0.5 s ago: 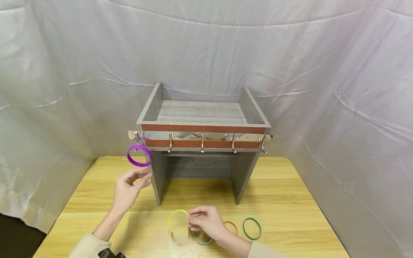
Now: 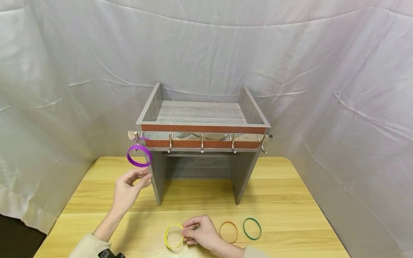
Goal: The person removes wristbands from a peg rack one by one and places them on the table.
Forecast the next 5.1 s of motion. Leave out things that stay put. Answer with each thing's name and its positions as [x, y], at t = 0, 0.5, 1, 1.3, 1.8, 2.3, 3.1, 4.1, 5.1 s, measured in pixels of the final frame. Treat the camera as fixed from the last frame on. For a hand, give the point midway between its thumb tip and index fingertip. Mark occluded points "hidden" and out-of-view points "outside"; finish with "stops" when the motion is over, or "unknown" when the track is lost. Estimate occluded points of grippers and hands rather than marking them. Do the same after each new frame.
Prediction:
left hand: [151, 174] [151, 175] [151, 174] [151, 174] [151, 174] [151, 174] [151, 174] [136, 166] [126, 160]
right hand: [182, 230] [183, 233] [184, 234] [184, 234] [188, 224] [219, 195] [255, 171] [252, 167] [252, 167]

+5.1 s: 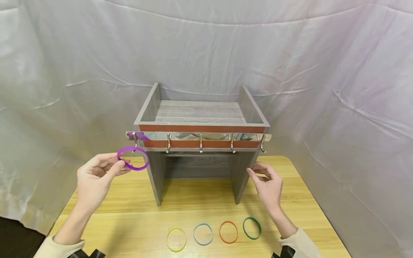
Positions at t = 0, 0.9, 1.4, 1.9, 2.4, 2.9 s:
purple wristband: [133, 158] [133, 178] [141, 195] [148, 218] [149, 229] [149, 235]
left hand: [125, 160] [124, 180] [134, 197] [142, 217] [144, 227] [144, 233]

